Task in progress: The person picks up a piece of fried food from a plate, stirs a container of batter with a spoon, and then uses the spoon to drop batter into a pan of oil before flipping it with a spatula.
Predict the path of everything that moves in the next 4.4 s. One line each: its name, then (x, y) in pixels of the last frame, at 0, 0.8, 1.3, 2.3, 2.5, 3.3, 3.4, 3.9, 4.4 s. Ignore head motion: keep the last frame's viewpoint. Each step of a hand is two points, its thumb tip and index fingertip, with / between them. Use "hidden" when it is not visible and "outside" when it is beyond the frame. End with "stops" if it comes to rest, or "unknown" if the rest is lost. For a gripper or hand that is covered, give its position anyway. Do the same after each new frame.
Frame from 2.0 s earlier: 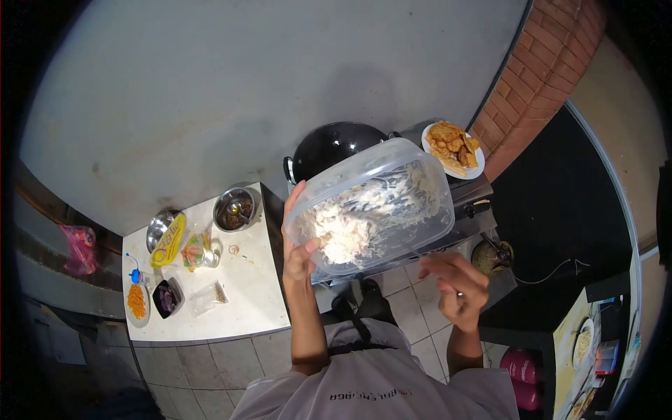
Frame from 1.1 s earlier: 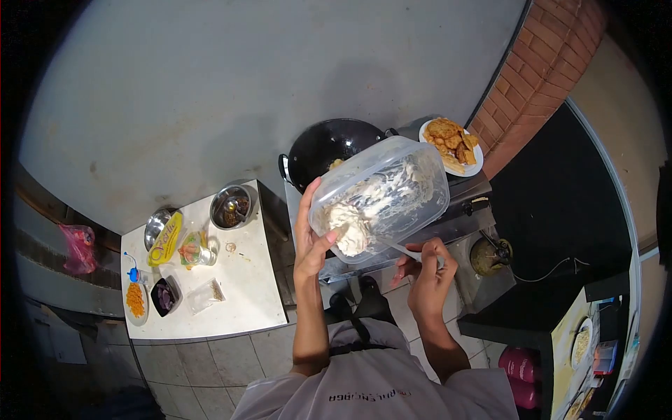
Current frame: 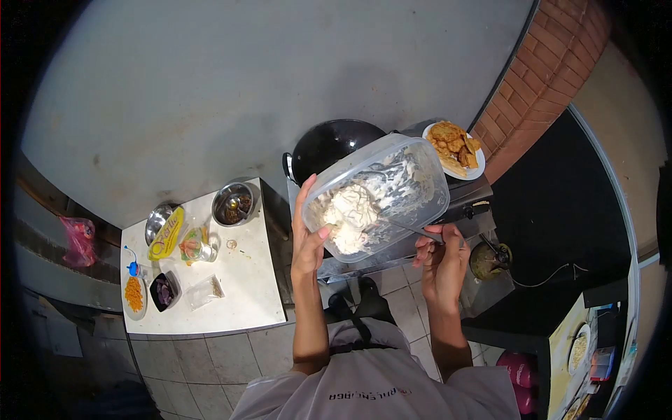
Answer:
clear plastic container of batter: (375, 198) (370, 197) (367, 196) (346, 202) (347, 205) (347, 209) (347, 210) (346, 212) (349, 216)
metal spoon: (401, 225) (410, 215) (420, 211) (408, 185) (406, 188) (403, 187) (410, 184) (371, 238) (381, 239)
left hand: (331, 230)/(314, 176) (323, 227)/(310, 177) (322, 224)/(306, 176) (316, 237)/(289, 198) (320, 240)/(289, 202) (328, 242)/(293, 210) (327, 243)/(293, 211) (325, 253)/(288, 221) (338, 259)/(292, 231)
right hand: (452, 224)/(432, 229) (461, 213)/(439, 217) (463, 209)/(445, 212) (433, 201)/(425, 190) (430, 210)/(422, 194) (420, 210)/(413, 194) (427, 208)/(420, 193) (397, 246)/(386, 235) (408, 240)/(398, 240)

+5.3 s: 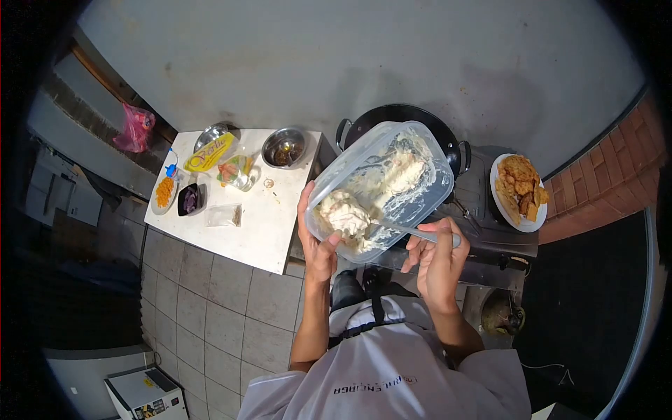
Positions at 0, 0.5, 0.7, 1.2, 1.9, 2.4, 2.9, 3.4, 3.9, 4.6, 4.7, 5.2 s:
clear plastic container of batter: (379, 193) (372, 192) (371, 192) (370, 193) (367, 196) (366, 199) (368, 188) (363, 185) (364, 181) (362, 177) stops
metal spoon: (399, 228) (406, 218) (408, 212) (396, 204) (395, 204) (393, 196) (419, 192) (403, 220) (398, 213) (361, 192) (372, 191) (395, 198)
left hand: (340, 234)/(311, 185) (329, 236)/(304, 186) (328, 236)/(303, 184) (324, 235)/(306, 184) (326, 242)/(303, 196) (330, 247)/(300, 201) (331, 230)/(303, 189) (316, 214)/(304, 177) (320, 213)/(303, 173) (316, 209)/(300, 165) (315, 209)/(298, 166) (309, 205)/(294, 161)
right hand: (442, 224)/(423, 230) (460, 212)/(435, 219) (460, 205)/(435, 213) (437, 200)/(416, 204) (424, 221)/(414, 211) (427, 215)/(415, 204) (454, 206)/(440, 199) (435, 234)/(422, 227) (422, 240)/(419, 216) (393, 205)/(382, 200) (399, 207)/(391, 197) (418, 240)/(412, 203)

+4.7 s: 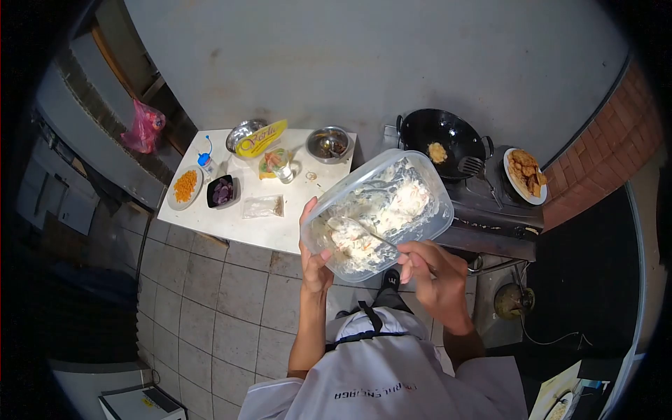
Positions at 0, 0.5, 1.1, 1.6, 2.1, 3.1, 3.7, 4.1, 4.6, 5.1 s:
clear plastic container of batter: (377, 215) (375, 213) (382, 224) (373, 231) (375, 212) (361, 172) (360, 175) (351, 178) stops
metal spoon: (384, 241) (405, 253) (452, 236) (439, 243) (420, 219) (398, 170) (393, 173) (383, 172) stops
slotted metal spatula: (485, 178) (485, 178) (485, 178) (485, 178) (485, 178) (493, 186) (490, 139) (476, 138) (464, 139) (469, 126)
small round fritter: (437, 152) (437, 152) (437, 152) (437, 152) (437, 152) (437, 152) (437, 152) (486, 99) (464, 108) (469, 100)
left hand: (330, 253)/(314, 200) (323, 252)/(309, 196) (327, 258)/(313, 197) (324, 259)/(317, 216) (331, 238)/(324, 207) (328, 202)/(320, 185) (329, 205)/(322, 190) (324, 210)/(314, 196) stops
right hand: (410, 258)/(402, 248) (426, 290)/(421, 263) (454, 282)/(465, 255) (461, 255)/(450, 251) (494, 234)/(506, 211) (506, 213)/(510, 205) (499, 140)/(503, 143) (485, 119)/(490, 125) (481, 125)/(479, 139) (480, 110)/(479, 124)

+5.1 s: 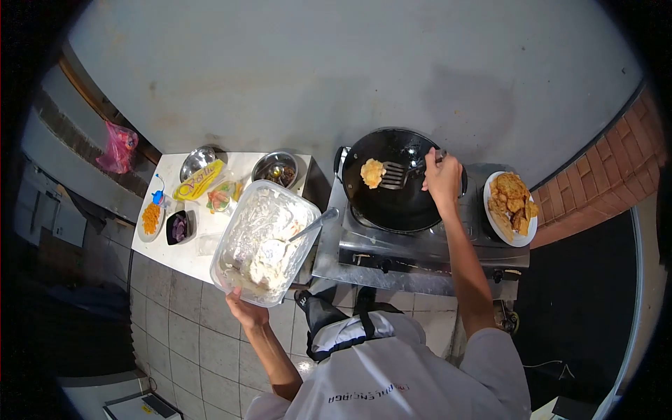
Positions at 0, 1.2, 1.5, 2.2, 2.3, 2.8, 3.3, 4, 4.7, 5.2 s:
clear plastic container of batter: (265, 244) (266, 245) (265, 245) (266, 244) (267, 243) (267, 243) (268, 243) (272, 240) (276, 241) (282, 239)
metal spoon: (299, 233) (301, 237) (302, 238) (301, 236) (302, 236) (303, 236) (304, 235) (308, 236) (313, 238) (321, 237)
slotted metal spatula: (414, 170) (425, 186) (425, 187) (419, 185) (417, 185) (415, 186) (416, 187) (438, 185) (442, 218) (446, 228)
small round fritter: (372, 173) (391, 185) (393, 183) (388, 184) stops
right hand: (429, 150)/(428, 167) (459, 175)/(451, 181) (448, 179)/(442, 184) (433, 179)/(436, 186) (433, 179)/(436, 186) (430, 180)/(434, 188) (434, 183)/(437, 191) (464, 209)/(463, 201) (464, 247)/(467, 231) (480, 263)/(484, 251)

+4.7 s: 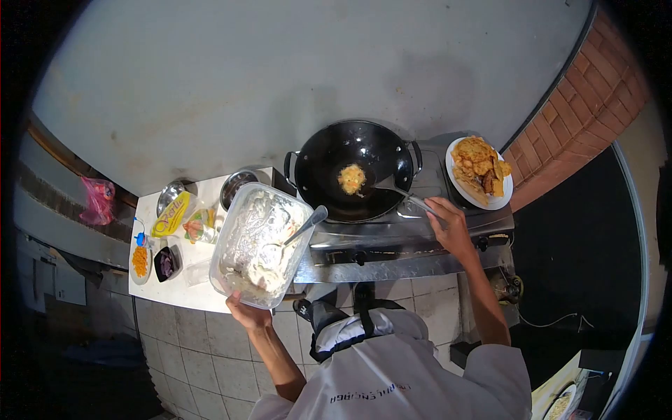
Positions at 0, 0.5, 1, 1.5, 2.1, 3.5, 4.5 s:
clear plastic container of batter: (261, 246) (266, 242) (269, 242) (274, 241) (286, 267) outside hidden
metal spoon: (293, 236) (299, 234) (303, 236) (307, 237) (324, 271) outside hidden
slotted metal spatula: (405, 194) (414, 204) (418, 205) (420, 201) (420, 201) (420, 201) hidden
left hand: (234, 290)/(231, 267) (237, 287)/(234, 263) (238, 287)/(237, 261) (240, 286)/(239, 258) (238, 301)/(244, 273) outside outside
right hand: (431, 214)/(429, 199) (454, 228)/(454, 216) (443, 227)/(449, 220) (445, 232)/(454, 214) (372, 300)/(376, 272) outside unknown

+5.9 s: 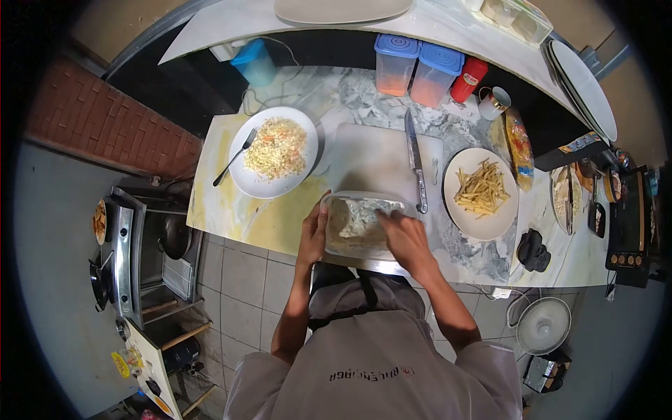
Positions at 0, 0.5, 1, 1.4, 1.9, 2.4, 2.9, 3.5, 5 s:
clear plastic container of batter: (365, 225) (372, 225) (369, 225) (371, 230) (370, 225) (383, 225) (311, 241) (181, 302) (121, 318)
metal spoon: (382, 215) (387, 223) (410, 229) (411, 251) (410, 257) (424, 244) (368, 249) (193, 288) (116, 302)
left hand: (326, 207)/(330, 194) (331, 205)/(340, 193) (321, 209)/(329, 197) (334, 221)/(325, 196) (326, 224)/(329, 199) (344, 228)/(339, 197) (269, 255)/(267, 225) (168, 324)/(167, 305) (124, 337)/(127, 333)
right hand: (396, 234)/(382, 215) (401, 245)/(386, 226) (430, 262)/(420, 237) (426, 265)/(421, 248) (427, 269)/(426, 256) (428, 266)/(428, 264) (377, 261)/(382, 262) (193, 281)/(201, 286) (113, 297)/(115, 295)

